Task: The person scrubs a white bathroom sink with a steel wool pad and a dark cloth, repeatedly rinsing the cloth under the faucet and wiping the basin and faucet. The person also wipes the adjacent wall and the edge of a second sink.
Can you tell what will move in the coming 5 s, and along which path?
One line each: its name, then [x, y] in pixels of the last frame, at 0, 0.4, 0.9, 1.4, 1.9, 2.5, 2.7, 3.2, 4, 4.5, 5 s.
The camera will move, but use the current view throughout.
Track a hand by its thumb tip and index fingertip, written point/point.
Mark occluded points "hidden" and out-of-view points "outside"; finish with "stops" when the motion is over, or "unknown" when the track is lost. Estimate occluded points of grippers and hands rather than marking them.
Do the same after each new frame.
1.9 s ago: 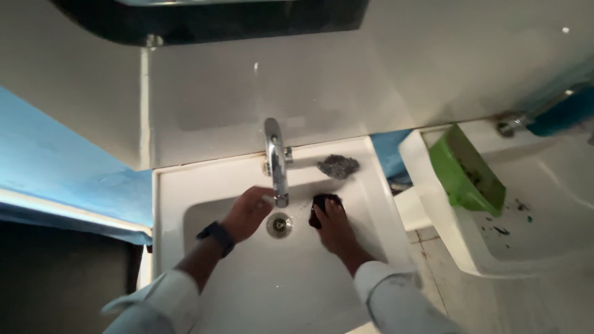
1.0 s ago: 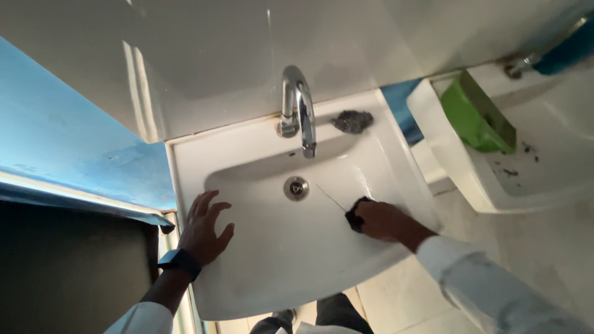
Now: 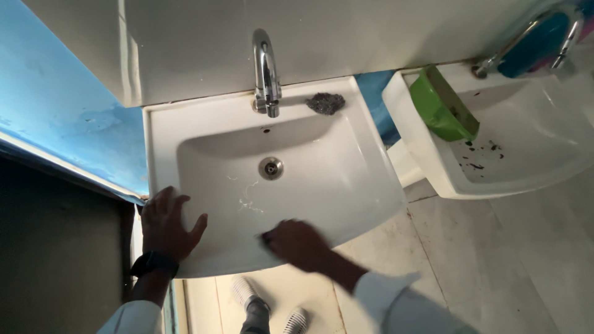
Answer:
dark cloth: [270, 238] [344, 197] [212, 248] [327, 209] [201, 225] [221, 231] [229, 246] [243, 242] [327, 211] [200, 250] [274, 240]
left hand: [203, 218]/[186, 197] [204, 218]/[187, 197] [197, 216]/[182, 193] [196, 216]/[180, 194] [191, 211]/[178, 187] [187, 209]/[179, 188] [186, 207]/[179, 187] [185, 207]/[179, 188] [190, 209]/[176, 179] [180, 205]/[174, 176] [186, 206]/[175, 177]
right hand: [272, 247]/[278, 244] [338, 209]/[337, 205] [217, 270]/[205, 250] [323, 221]/[319, 217] [199, 244]/[195, 232] [220, 248]/[216, 241] [230, 261]/[225, 246] [239, 251]/[248, 246] [325, 221]/[331, 210] [203, 269]/[201, 241] [275, 256]/[270, 235]

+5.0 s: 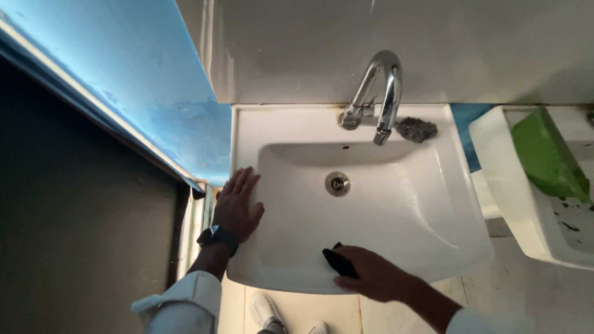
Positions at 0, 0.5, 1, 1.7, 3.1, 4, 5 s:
dark cloth: [340, 262] [251, 253] [250, 163] [257, 153] [450, 252] [448, 255] [443, 179]
left hand: [260, 204]/[256, 174] [258, 203]/[260, 179] [247, 191]/[232, 169] [253, 218]/[237, 187] [249, 215]/[234, 185] [254, 220]/[238, 184] [252, 228]/[229, 194]
right hand: [340, 280]/[335, 254] [244, 278]/[246, 241] [244, 183]/[247, 150] [252, 172]/[260, 143] [431, 263]/[444, 244] [433, 271]/[444, 256] [438, 186]/[457, 162]

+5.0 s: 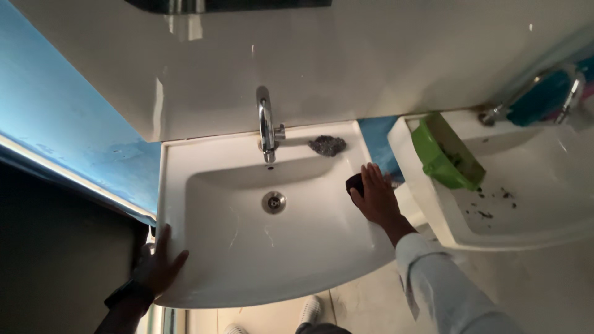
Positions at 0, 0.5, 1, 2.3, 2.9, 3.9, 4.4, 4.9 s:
dark cloth: [356, 185] [349, 134] [353, 155] [336, 266] [246, 293] [283, 282] [200, 272] [180, 265]
left hand: [186, 254]/[163, 225] [189, 261]/[157, 232] [190, 259]/[159, 226] [183, 265]/[155, 235] [182, 273]/[164, 242] [300, 304]/[284, 252] [189, 278]/[177, 273] [195, 274]/[175, 255]
right hand: [353, 191]/[365, 167] [351, 136]/[354, 132] [351, 166]/[355, 151] [338, 280]/[337, 263] [253, 311]/[250, 289] [286, 282]/[282, 267] [348, 238]/[350, 218] [355, 240]/[369, 215]

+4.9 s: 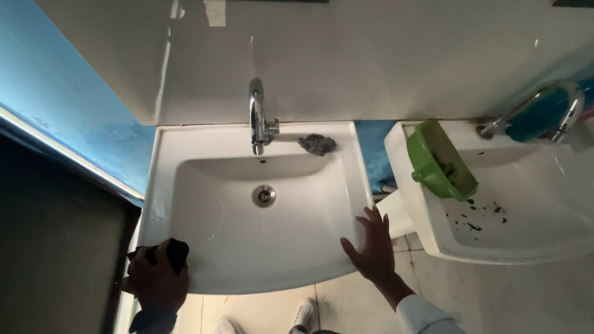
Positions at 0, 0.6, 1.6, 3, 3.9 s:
dark cloth: [170, 254] [161, 173] [154, 249] [224, 138] [227, 139]
left hand: [184, 265]/[165, 245] [175, 177]/[139, 155] [165, 256]/[132, 230] [240, 147]/[236, 131] [237, 153]/[234, 134]
right hand: [343, 241]/[359, 217] [343, 242]/[356, 218] [339, 235]/[360, 205] stops

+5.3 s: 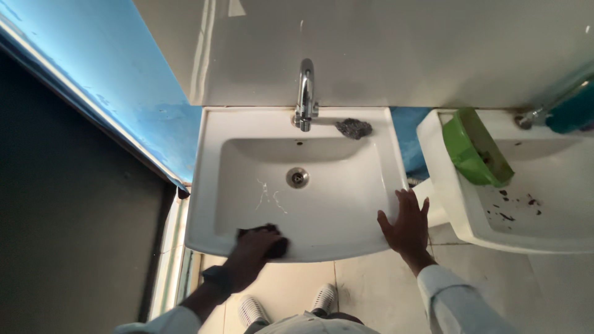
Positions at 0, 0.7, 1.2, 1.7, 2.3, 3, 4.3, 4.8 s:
dark cloth: [267, 242] [226, 230] [297, 247] [258, 238] [265, 246] [349, 213] [269, 248] [354, 234]
left hand: [266, 255]/[280, 239] [249, 245]/[242, 238] [310, 264]/[305, 236] [269, 244]/[260, 227] [275, 253]/[267, 240] [259, 195]/[258, 189] [230, 224]/[223, 195] [230, 222]/[224, 200]
right hand: [380, 213]/[398, 191] [382, 212]/[399, 194] [381, 214]/[397, 195] [381, 221]/[397, 198] [380, 222]/[395, 200] [345, 219]/[355, 208] [263, 258]/[271, 245] [346, 247]/[346, 233]

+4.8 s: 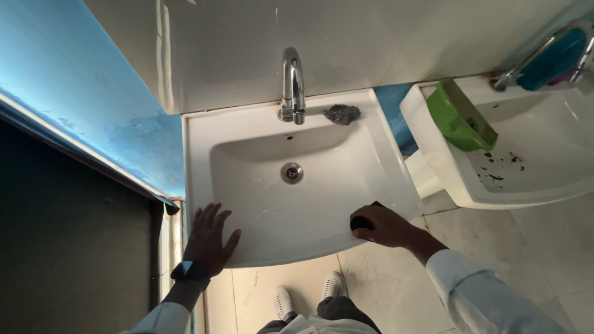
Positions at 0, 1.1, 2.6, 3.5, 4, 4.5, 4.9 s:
dark cloth: [364, 220] [404, 202] [369, 110] [365, 108] [383, 178] [266, 193] [211, 142]
left hand: [237, 231]/[227, 210] [233, 226]/[223, 211] [229, 216]/[204, 193] [227, 214]/[203, 192] [223, 209]/[200, 186] [255, 195]/[253, 189] [209, 141]/[203, 138]
right hand: [358, 234]/[356, 220] [392, 215]/[397, 191] [368, 121]/[372, 97] [364, 119]/[364, 106] [388, 195]/[381, 174] [283, 177]/[273, 174] [303, 177]/[303, 173]

